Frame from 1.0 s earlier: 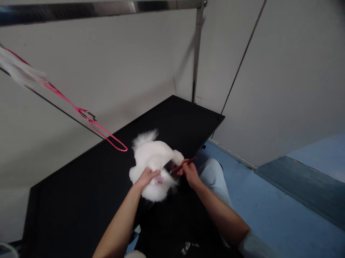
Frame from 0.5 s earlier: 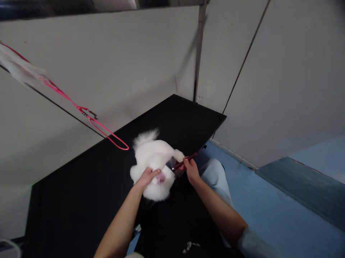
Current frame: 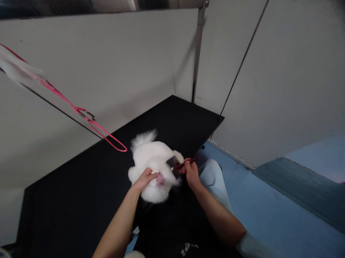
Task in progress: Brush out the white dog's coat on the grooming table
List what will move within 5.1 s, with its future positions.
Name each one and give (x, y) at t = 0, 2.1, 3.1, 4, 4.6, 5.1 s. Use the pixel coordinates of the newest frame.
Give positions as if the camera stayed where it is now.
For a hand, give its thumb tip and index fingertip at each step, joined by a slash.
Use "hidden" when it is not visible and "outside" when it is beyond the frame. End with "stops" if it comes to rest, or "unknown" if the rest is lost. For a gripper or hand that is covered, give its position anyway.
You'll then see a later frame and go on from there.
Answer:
slicker brush with dark red handle: (179, 166) (172, 146) (172, 180) (189, 172) (204, 178) (202, 178)
right hand: (184, 159)/(183, 162) (169, 146)/(170, 149) (182, 170)/(181, 170) (192, 167)/(194, 170) (201, 178)/(200, 181) (210, 174)/(209, 177)

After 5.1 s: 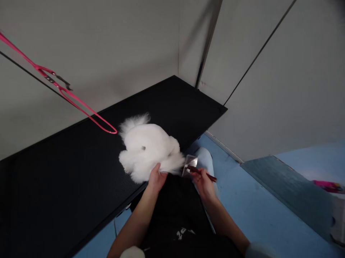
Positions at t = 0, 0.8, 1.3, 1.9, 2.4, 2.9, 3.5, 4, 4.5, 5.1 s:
slicker brush with dark red handle: (196, 171) (177, 168) (172, 158) (191, 155) (196, 143) (177, 159) (182, 147) (171, 158) (198, 146) (172, 160)
fluffy white dog: (148, 147) (149, 149) (148, 151) (151, 146) (144, 149) (139, 149) (139, 147) (137, 144) (143, 145) (141, 144)
left hand: (160, 162)/(160, 157) (166, 185)/(165, 186) (152, 160)/(149, 160) (170, 165)/(169, 167) (160, 168)/(156, 175) (161, 171)/(159, 171) (154, 159)/(150, 162) (155, 156)/(152, 159) (168, 145)/(165, 147) (165, 138)/(165, 142)
right hand: (206, 168)/(204, 170) (183, 160)/(184, 163) (176, 153)/(177, 156) (195, 147)/(196, 149) (194, 144)/(193, 146) (185, 147)/(186, 150) (185, 142)/(185, 146) (182, 146)/(182, 148) (203, 144)/(200, 149) (183, 155)/(182, 155)

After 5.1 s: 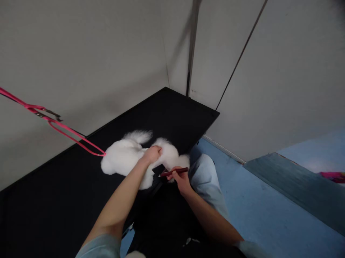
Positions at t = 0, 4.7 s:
slicker brush with dark red handle: (169, 173) (189, 154)
left hand: (161, 151)/(162, 155) (156, 159)/(158, 158)
right hand: (179, 166)/(179, 167) (183, 155)/(183, 156)

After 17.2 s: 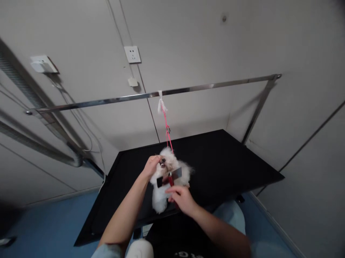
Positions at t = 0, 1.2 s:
slicker brush with dark red handle: (171, 181) (169, 188)
left hand: (161, 156)/(161, 164) (162, 149)/(160, 156)

